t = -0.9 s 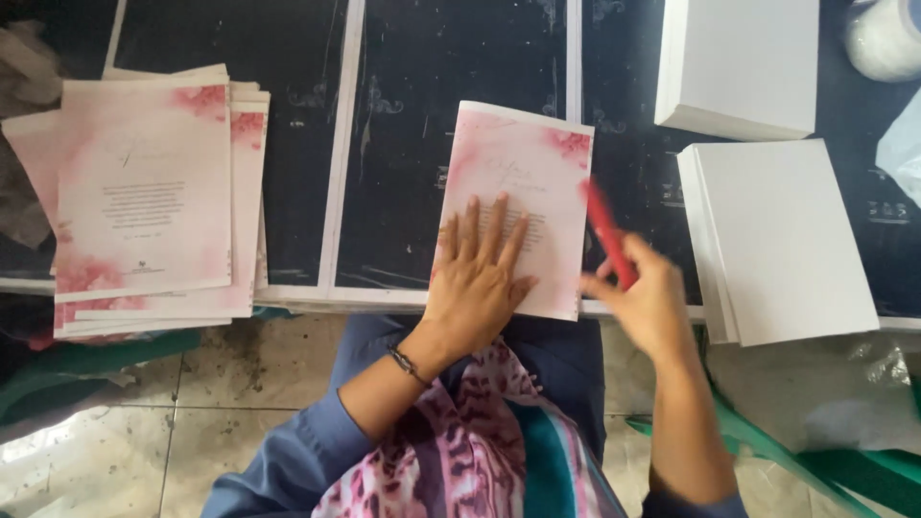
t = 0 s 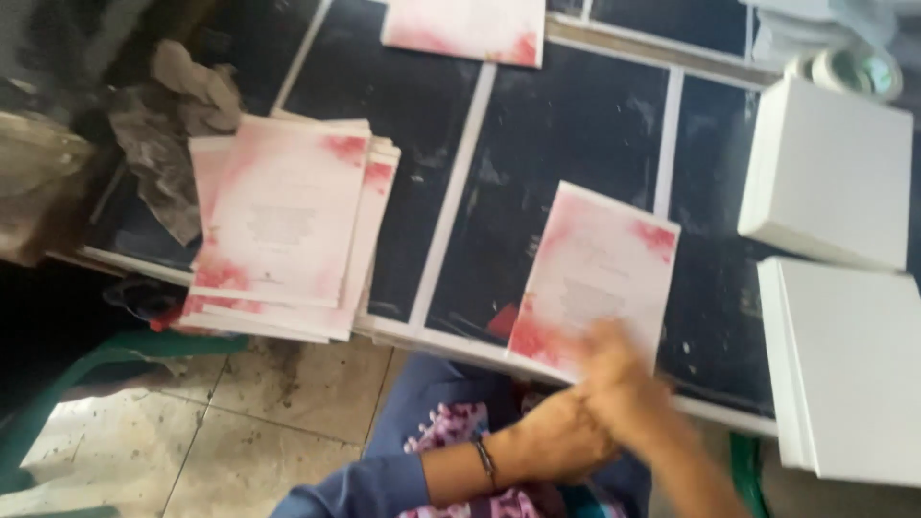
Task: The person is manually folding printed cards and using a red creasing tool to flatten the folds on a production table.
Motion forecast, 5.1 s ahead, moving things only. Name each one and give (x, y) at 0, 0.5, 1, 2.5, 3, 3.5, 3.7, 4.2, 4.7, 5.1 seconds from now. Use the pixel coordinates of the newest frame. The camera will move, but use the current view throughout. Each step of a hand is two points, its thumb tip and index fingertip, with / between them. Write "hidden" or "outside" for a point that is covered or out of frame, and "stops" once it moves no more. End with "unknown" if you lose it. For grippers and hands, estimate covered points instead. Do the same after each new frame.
red creasing tool: (507, 319) (496, 319) hidden (711, 300) (689, 370) (673, 391) (671, 396) (685, 356) (816, 364) outside
pink floral folded card: (594, 288) (594, 285) (595, 293) (254, 212) stops
pink floral folded card: (463, 22) (463, 22) (463, 22) (528, 28) (592, 278) (574, 285) (575, 295) (570, 325) (546, 306) (553, 309)
left hand: (623, 450)/(649, 415) (613, 443)/(649, 417) (512, 339)/(499, 292) (539, 93)/(548, 80) (561, 342)/(564, 323) (627, 371)/(594, 372) (614, 379)/(591, 380) (489, 324)/(493, 316) (390, 344)/(381, 335) (405, 319)/(392, 312)
right hand: (603, 360)/(584, 330) (540, 303)/(556, 318) (598, 361)/(573, 329) (694, 320)/(701, 307) (669, 352)/(664, 363) (619, 381)/(612, 380) (615, 385)/(609, 387) (652, 391)/(657, 380) (778, 400)/(789, 399) (898, 408)/outside

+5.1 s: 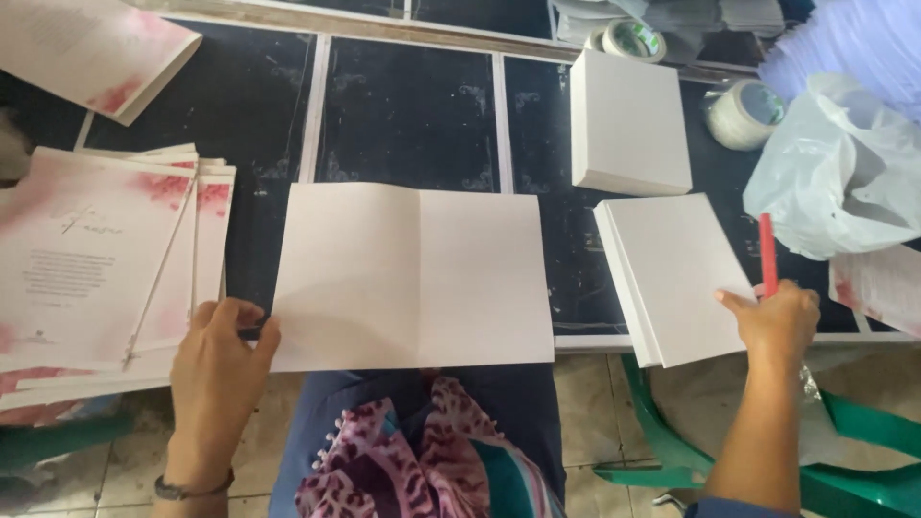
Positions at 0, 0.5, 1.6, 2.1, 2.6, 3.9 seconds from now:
red creasing tool: (768, 259) (670, 325) (570, 267) (555, 271) (545, 276) (492, 193)
pink floral folded card: (417, 278) (407, 274) (417, 271) (415, 271) (457, 257) (452, 263)
white insert sheet: (682, 278) (589, 253) (490, 271) (486, 274) hidden hidden
left hand: (272, 324)/(259, 321) (412, 324)/(412, 308) (414, 349)/(417, 322) (346, 407)/(346, 365) (475, 323)/(473, 274) (430, 359)/(440, 330)
right hand: (717, 294)/(762, 294) (636, 307)/(656, 275) (539, 304)/(557, 289) (536, 306)/(549, 290) (521, 323)/(538, 291) (510, 215)/(496, 191)

